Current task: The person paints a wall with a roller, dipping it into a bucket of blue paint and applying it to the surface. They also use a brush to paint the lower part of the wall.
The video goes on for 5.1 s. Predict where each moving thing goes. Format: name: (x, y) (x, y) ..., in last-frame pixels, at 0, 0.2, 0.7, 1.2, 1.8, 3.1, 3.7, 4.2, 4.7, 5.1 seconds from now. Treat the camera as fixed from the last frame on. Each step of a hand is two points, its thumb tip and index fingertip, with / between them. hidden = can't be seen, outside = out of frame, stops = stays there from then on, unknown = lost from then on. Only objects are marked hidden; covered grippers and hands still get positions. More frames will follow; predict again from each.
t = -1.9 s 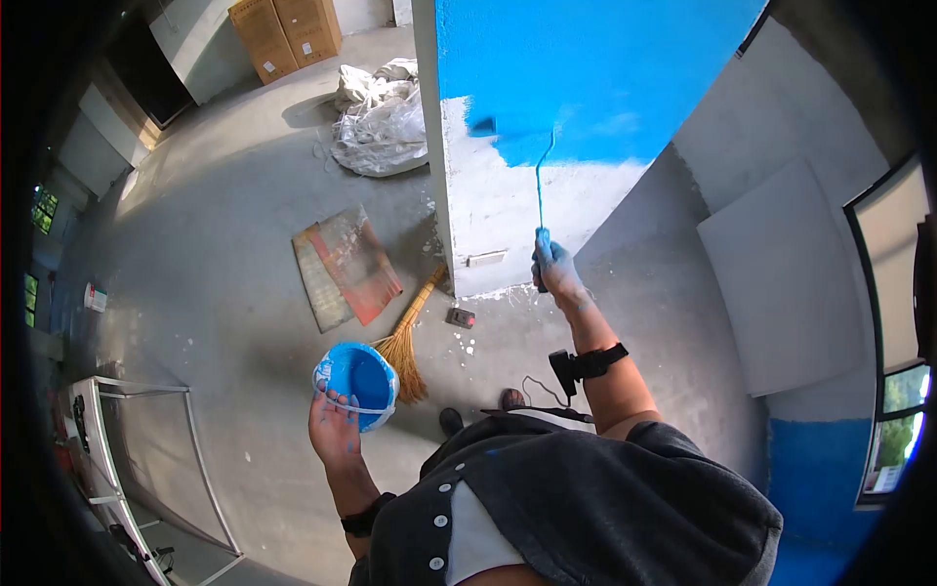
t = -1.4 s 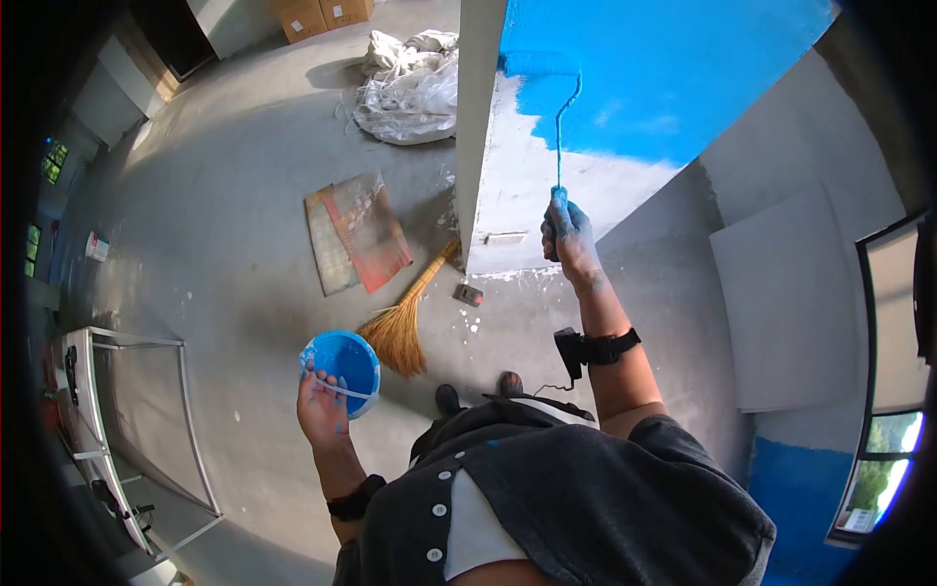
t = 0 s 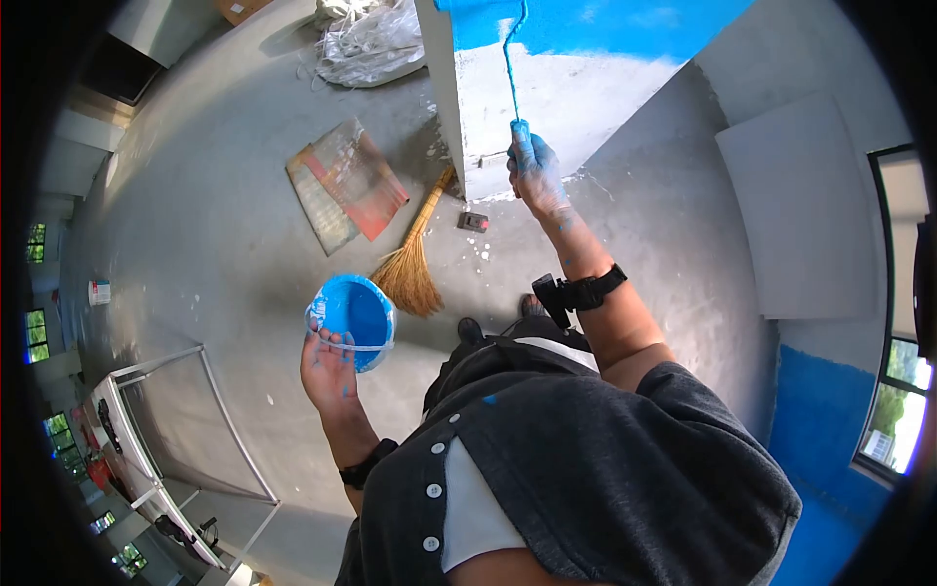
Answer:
blue paint roller: (511, 73) (511, 83) (514, 92) (515, 120) (535, 111) (606, 98) (594, 145) (609, 107) (631, 157) (699, 171)
small bucket of blue paint: (351, 322) (350, 321) (365, 309) (379, 310) (364, 312) (387, 275) (375, 290) (379, 268) (396, 267) (383, 263)
left hand: (311, 334)/(313, 323) (316, 332)/(316, 321) (332, 327)/(329, 314) (340, 327)/(340, 317) (323, 329)/(321, 317) (340, 298)/(343, 287) (341, 295)/(345, 288) (339, 278)/(340, 268) (344, 278)/(350, 267) (333, 248)/(339, 243)
right hand: (518, 126)/(514, 154) (523, 134)/(519, 165) (526, 148)/(526, 164) (525, 170)/(524, 196) (539, 157)/(534, 183) (610, 115)/(598, 139) (602, 107)/(592, 135) (606, 141)/(588, 162) (615, 228)/(589, 252) (661, 209)/(630, 229)

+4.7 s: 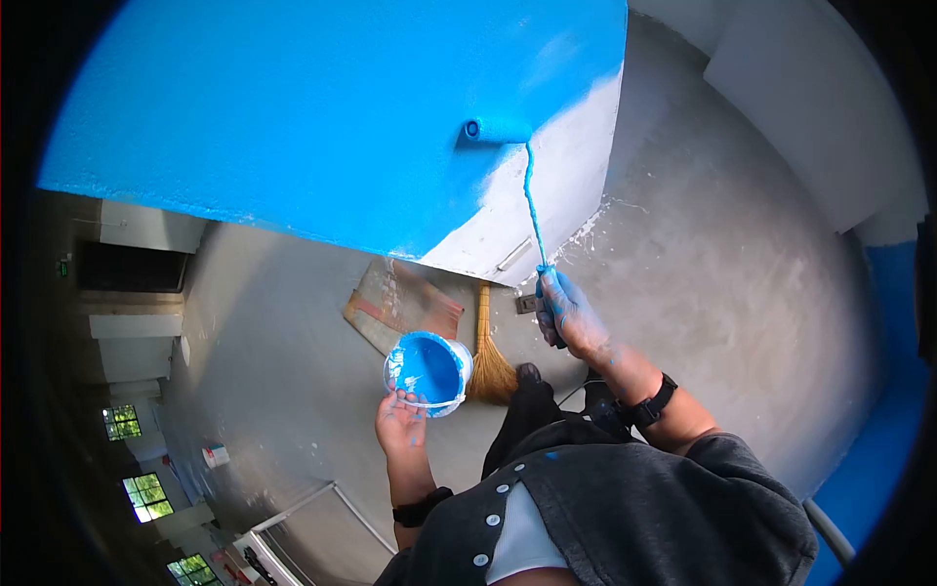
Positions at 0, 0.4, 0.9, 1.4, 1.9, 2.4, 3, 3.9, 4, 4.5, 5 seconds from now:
blue paint roller: (531, 205) (589, 174) (578, 240) (537, 222) (526, 349) (492, 354) (542, 305) (517, 176) (546, 126) (514, 130) (496, 143)
small bucket of blue paint: (427, 372) (425, 371) (418, 363) (427, 368) (440, 364) (454, 358) (478, 331) (435, 341) stops
left hand: (391, 394)/(393, 384) (383, 374)/(386, 368) (390, 363)/(391, 357) (395, 367)/(397, 367) (420, 373)/(425, 361) (455, 369)/(461, 362) (439, 317)/(448, 305) (404, 348)/(407, 334) (405, 346)/(408, 330) stops
right hand: (549, 272)/(543, 301) (579, 230)/(568, 262) (573, 295)/(564, 315) (546, 293)/(556, 303) (577, 402)/(595, 398) (517, 370)/(520, 368) (579, 387)/(594, 392) (517, 250)/(521, 273) (543, 196)/(539, 230) (511, 220)/(525, 231) (501, 231)/(515, 236)

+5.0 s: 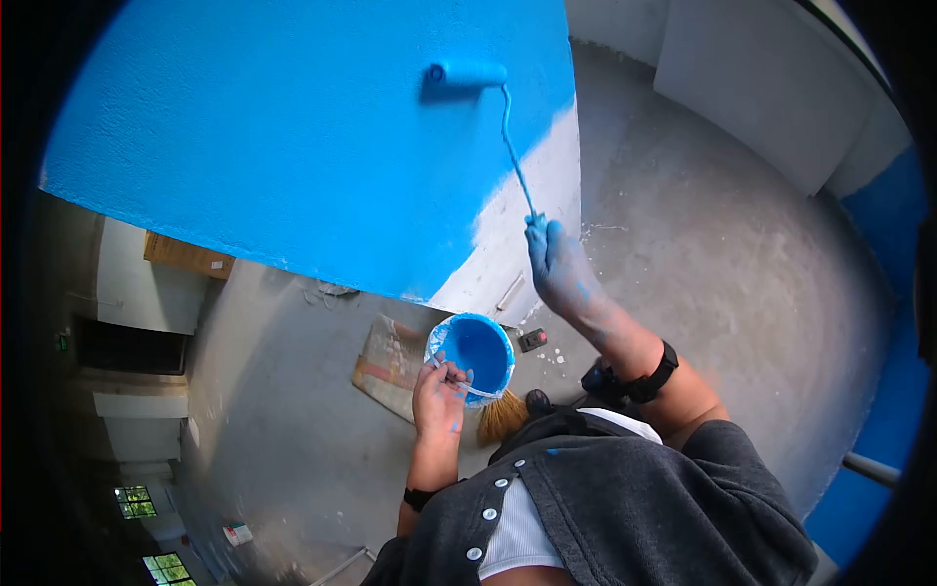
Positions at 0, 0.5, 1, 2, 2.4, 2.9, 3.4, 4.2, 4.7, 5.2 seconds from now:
blue paint roller: (512, 152) (593, 137) (539, 223) (536, 274) (555, 238) (516, 292) (509, 288) (521, 281) (519, 261) (515, 283)
right hand: (531, 233)/(542, 239) (599, 172)/(596, 200) (550, 268)/(549, 291) (538, 311)/(537, 328) (555, 258)/(549, 280) (521, 327)/(518, 346) (519, 329)/(519, 346) (543, 323)/(550, 320) (539, 305)/(548, 303) (537, 321)/(547, 320)

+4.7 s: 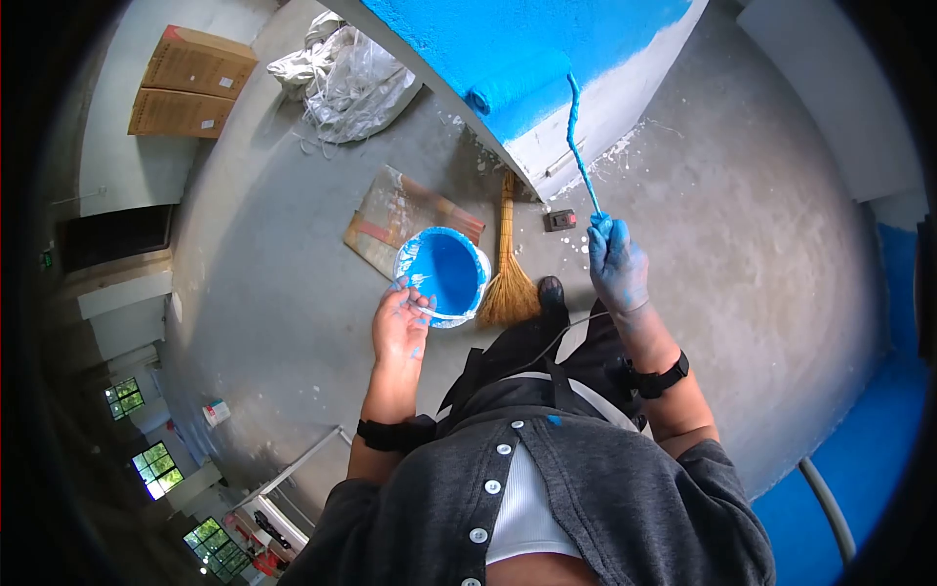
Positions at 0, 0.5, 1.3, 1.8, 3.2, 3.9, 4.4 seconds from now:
blue paint roller: (575, 152) (557, 181) (567, 192) (579, 179) (588, 129) (634, 321) (541, 297)
small bucket of blue paint: (442, 275) (445, 276) (449, 273) (454, 270) (466, 272) (468, 291) (489, 294)
left hand: (405, 291)/(405, 280) (406, 286)/(406, 274) (407, 287)/(408, 275) (408, 281)/(411, 270) (417, 280)/(420, 266) (423, 313)/(435, 289) (450, 326)/(463, 311)
right hand: (591, 236)/(606, 237) (578, 251)/(591, 253) (566, 243)/(553, 272) (569, 236)/(562, 267) (601, 208)/(589, 228) (715, 462)/(735, 462) (613, 401)/(615, 386)

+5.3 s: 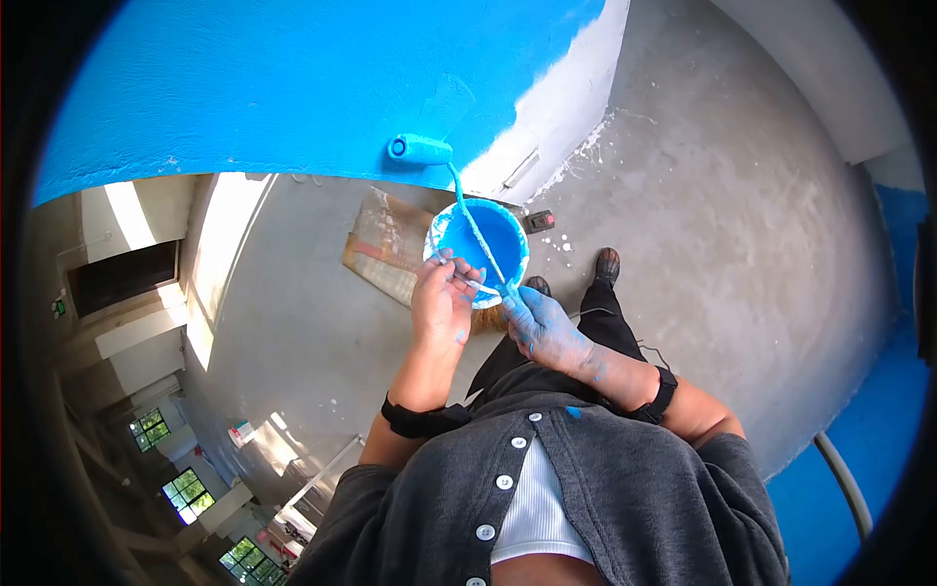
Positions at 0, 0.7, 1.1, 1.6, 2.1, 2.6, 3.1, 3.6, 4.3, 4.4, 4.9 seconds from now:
blue paint roller: (468, 220) (583, 108) (572, 112) (636, 49) (657, 37) (634, 62) (592, 128) (460, 217) (500, 228) (490, 213) (508, 199)
small bucket of blue paint: (477, 251) (496, 244) (508, 242) (532, 226) (537, 222) (538, 223) (509, 235) (457, 263) (464, 256) (465, 253) (462, 265)
left hand: (451, 263)/(450, 252) (458, 260)/(458, 248) (471, 252)/(470, 240) (487, 241)/(486, 234) (497, 237)/(493, 230) (498, 242)/(494, 238) (480, 245)/(480, 239) (437, 271)/(435, 262) stops
right hand: (504, 299)/(503, 316) (591, 160)/(584, 198) (585, 173)/(580, 206) (640, 93)/(624, 125) (655, 67)/(648, 95) (631, 87)/(621, 116) (615, 177)/(613, 213) (497, 291)/(508, 334) (521, 278)/(518, 314) (505, 268)/(505, 303) (515, 243)/(508, 276)

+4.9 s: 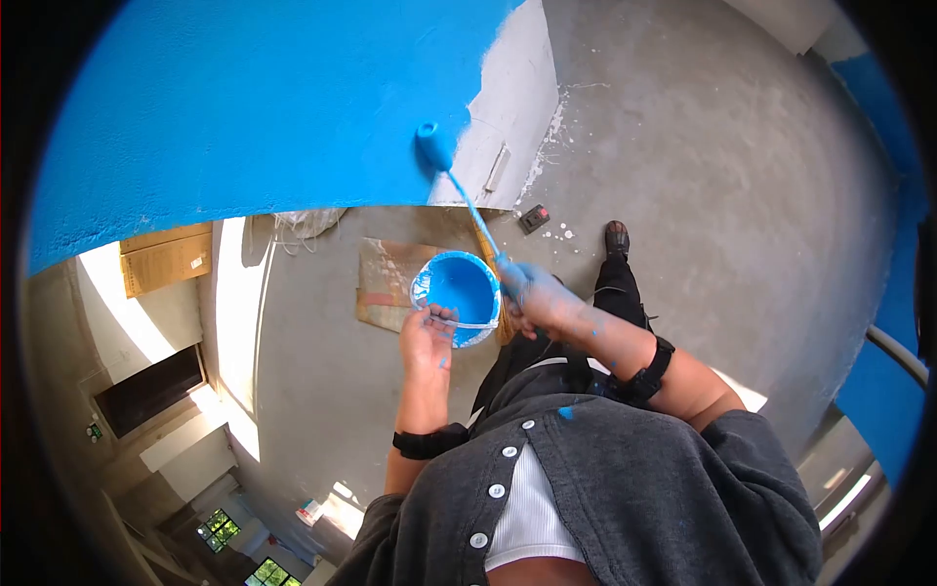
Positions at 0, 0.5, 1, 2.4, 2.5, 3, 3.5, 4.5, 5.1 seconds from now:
blue paint roller: (474, 214) (499, 194) (507, 164) (569, 160) (577, 196) (420, 244) (501, 29) outside outside
small bucket of blue paint: (457, 297) (470, 278) (492, 266) (488, 261) (482, 265) (468, 284) (463, 288) (488, 270) hidden
left hand: (426, 307)/(425, 299) (439, 300)/(437, 290) (457, 288)/(455, 280) (464, 282)/(463, 271) (464, 284)/(462, 273) (448, 299)/(446, 289) (445, 304)/(441, 292) (460, 290)/(458, 281) unknown
right hand: (497, 259)/(503, 295) (518, 236)/(528, 268) (539, 203)/(543, 228) (642, 243)/(657, 241) (655, 285)/(666, 274) (512, 327)/(525, 348) (535, 101)/(538, 154) (567, 36)/(579, 86) outside/(570, 29)

